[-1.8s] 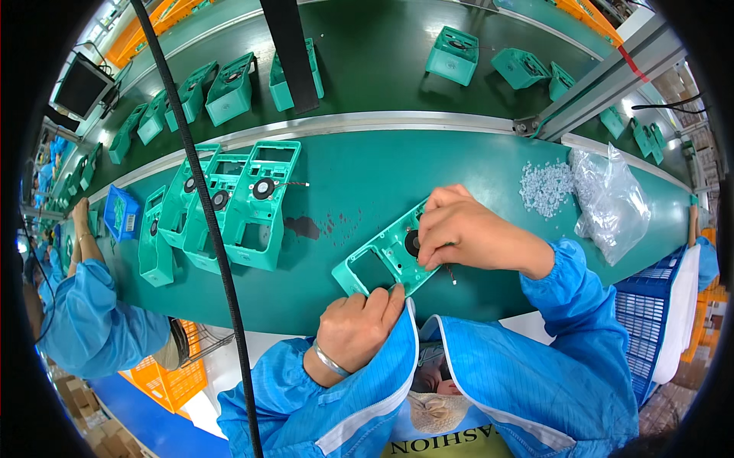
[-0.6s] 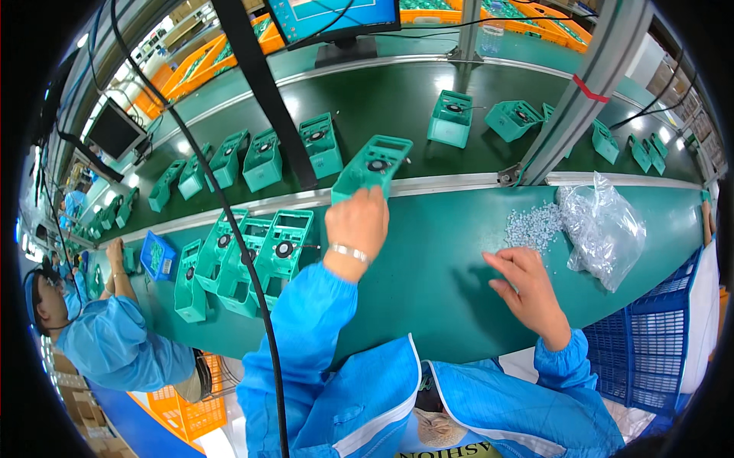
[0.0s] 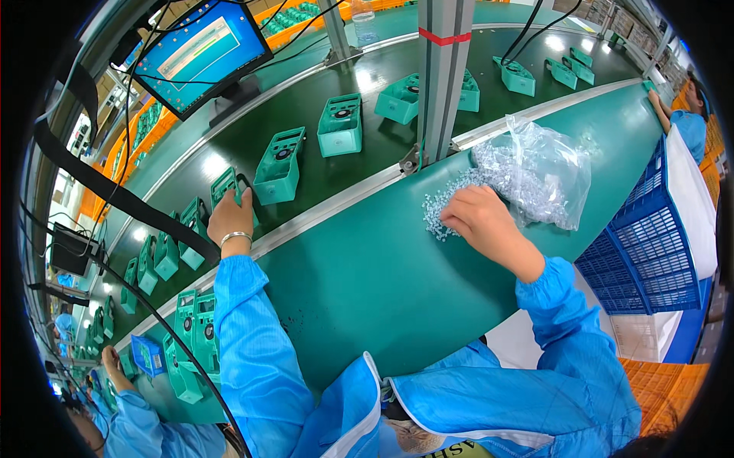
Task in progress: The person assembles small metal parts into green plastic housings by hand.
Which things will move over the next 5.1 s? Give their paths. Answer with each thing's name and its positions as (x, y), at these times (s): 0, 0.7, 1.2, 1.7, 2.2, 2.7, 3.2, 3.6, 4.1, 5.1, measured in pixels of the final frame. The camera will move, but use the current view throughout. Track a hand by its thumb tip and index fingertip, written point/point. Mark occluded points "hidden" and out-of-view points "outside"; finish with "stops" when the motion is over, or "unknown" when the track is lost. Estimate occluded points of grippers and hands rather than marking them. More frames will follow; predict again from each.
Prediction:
green plastic housing: (229, 192) (266, 250) (344, 323) (350, 328) (353, 333) (349, 334) (349, 332) (353, 330) (353, 330) (346, 331)
left hand: (244, 193)/(232, 193) (285, 291)/(276, 294) (354, 375)/(348, 370) (360, 381)/(355, 373) (365, 381)/(360, 374) (362, 382)/(361, 374) (358, 387)/(361, 375) (357, 384)/(359, 374) (355, 381)/(356, 375) (352, 379)/(353, 372)
right hand: (446, 224)/(446, 219) (427, 214)/(426, 214) (427, 213)/(428, 212) (429, 213)/(428, 211) (358, 297)/(354, 298) (360, 298)/(354, 299) (364, 325)/(354, 307) (427, 227)/(416, 220) (423, 215)/(424, 210) (383, 314)/(379, 309)

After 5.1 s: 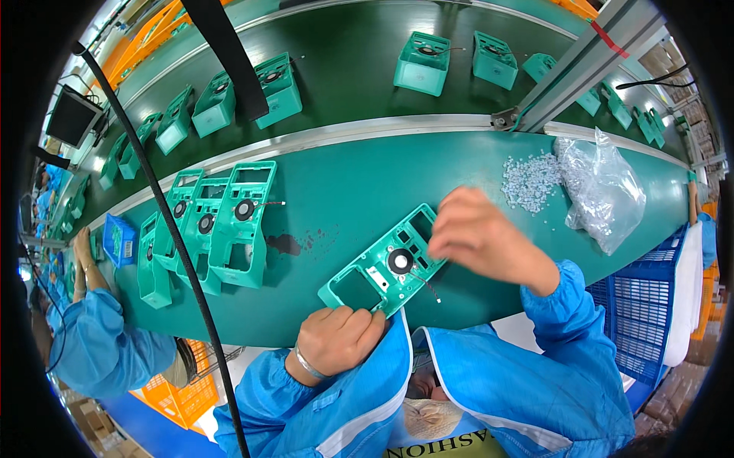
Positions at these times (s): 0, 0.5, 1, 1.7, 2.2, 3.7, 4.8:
green plastic housing: (388, 266) (375, 269) (376, 270) (382, 241) (387, 85) (413, 65) (413, 65)
green plastic housing: (276, 89) (276, 89) (276, 89) (276, 89) (276, 89) (338, 233) (376, 276)
left hand: (371, 323)/(376, 315) (376, 324)/(379, 314) (375, 322)/(377, 315) (366, 302)/(364, 299) (383, 120)/(371, 124) (343, 293)/(330, 298) (364, 337)/(365, 331)
right hand: (437, 260)/(437, 254) (418, 292)/(415, 289) (419, 288)/(414, 286) (425, 268)/(424, 261) (506, 173)/(508, 171) (473, 220)/(473, 217) (396, 236)/(394, 235)

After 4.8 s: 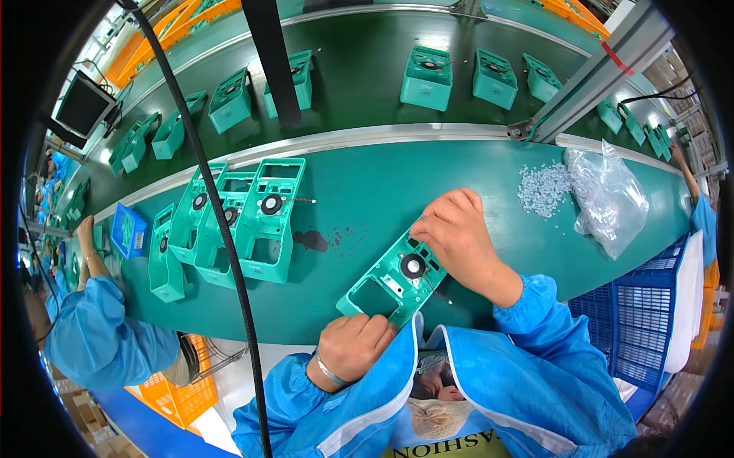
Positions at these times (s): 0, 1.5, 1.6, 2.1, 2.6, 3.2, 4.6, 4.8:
green plastic housing: (401, 273) (407, 269) (407, 269) (409, 268) (408, 267) (398, 269) (404, 69) (431, 72)
left hand: (386, 334)/(388, 328) (368, 334)/(376, 328) (367, 334)/(377, 327) (370, 333)/(377, 327) (381, 331)/(381, 327) (383, 337)/(383, 326) (412, 107)/(397, 106) (366, 66)/(353, 50)
right hand: (419, 236)/(419, 234) (517, 186)/(520, 182) (515, 187)/(516, 183) (518, 189)/(518, 185) (504, 192)/(505, 189) (437, 291)/(432, 285) (484, 270)/(486, 260) (510, 252)/(512, 244)

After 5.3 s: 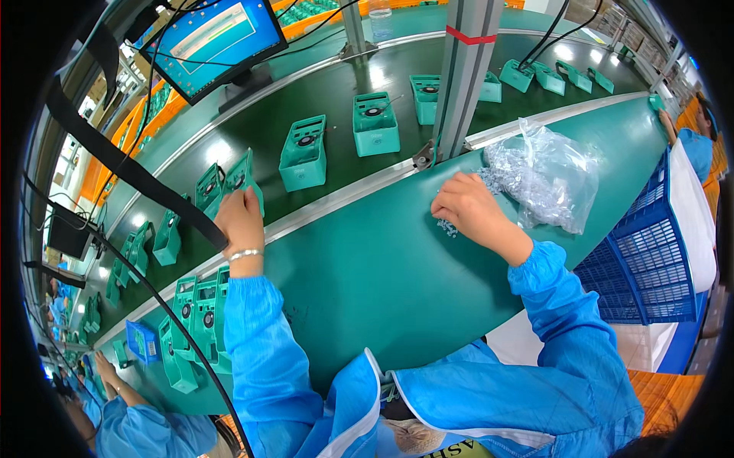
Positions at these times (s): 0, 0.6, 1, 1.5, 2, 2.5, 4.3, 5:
green plastic housing: (241, 183) (330, 303) (353, 324) (350, 328) (350, 326) (357, 322) (340, 326) (340, 327)
left hand: (251, 190)/(246, 201) (342, 357)/(333, 361) (361, 386)/(360, 376) (366, 383)/(364, 374) (360, 384)/(359, 377) (356, 383)/(357, 375) (360, 370)/(353, 376) (361, 369)/(353, 375)
right hand: (438, 216)/(439, 213) (446, 213)/(446, 213) (421, 241)/(418, 238) (364, 292)/(361, 292) (373, 310)/(358, 301) (451, 215)/(448, 210) (381, 330)/(381, 326) (386, 332)/(381, 328)

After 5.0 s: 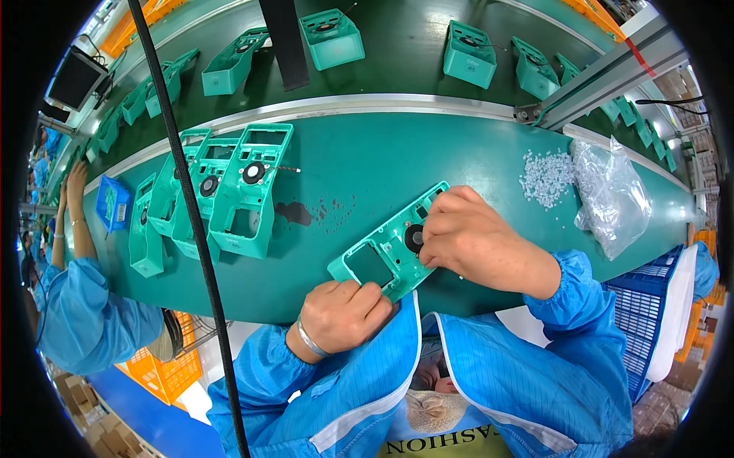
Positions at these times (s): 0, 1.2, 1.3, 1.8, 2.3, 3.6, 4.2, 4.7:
left hand: (382, 302)/(372, 307) (367, 306)/(364, 306) (363, 306)/(362, 303) (361, 302)/(361, 298) (364, 302)/(362, 298) stops
right hand: (432, 269)/(429, 263) (495, 196)/(493, 189) (502, 190)/(499, 183) (502, 188)/(505, 184) (499, 184)/(502, 181) (426, 262)/(423, 257) (433, 262)/(434, 255) (431, 261)/(422, 253)

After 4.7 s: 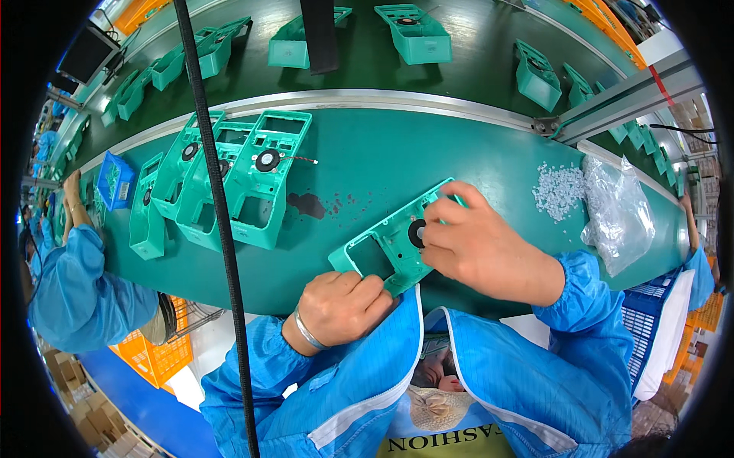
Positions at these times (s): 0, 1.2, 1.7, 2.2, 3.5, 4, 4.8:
green plastic housing: (399, 242) (385, 76) (444, 41) stops
green plastic housing: (413, 33) (483, 39) (485, 199) (470, 199) (440, 209) (432, 209) (438, 210)
left hand: (375, 304)/(376, 299) (399, 120)/(375, 127) (452, 96)/(443, 78) (429, 255)/(416, 255) (415, 270)/(409, 274) (421, 270)/(414, 275) (377, 264)/(372, 268)
right hand: (443, 265)/(434, 256) (465, 97)/(467, 60) (426, 262)/(427, 224) (524, 183)/(527, 182) (461, 184)/(465, 181) (428, 176)/(427, 169) (532, 182)/(535, 177)

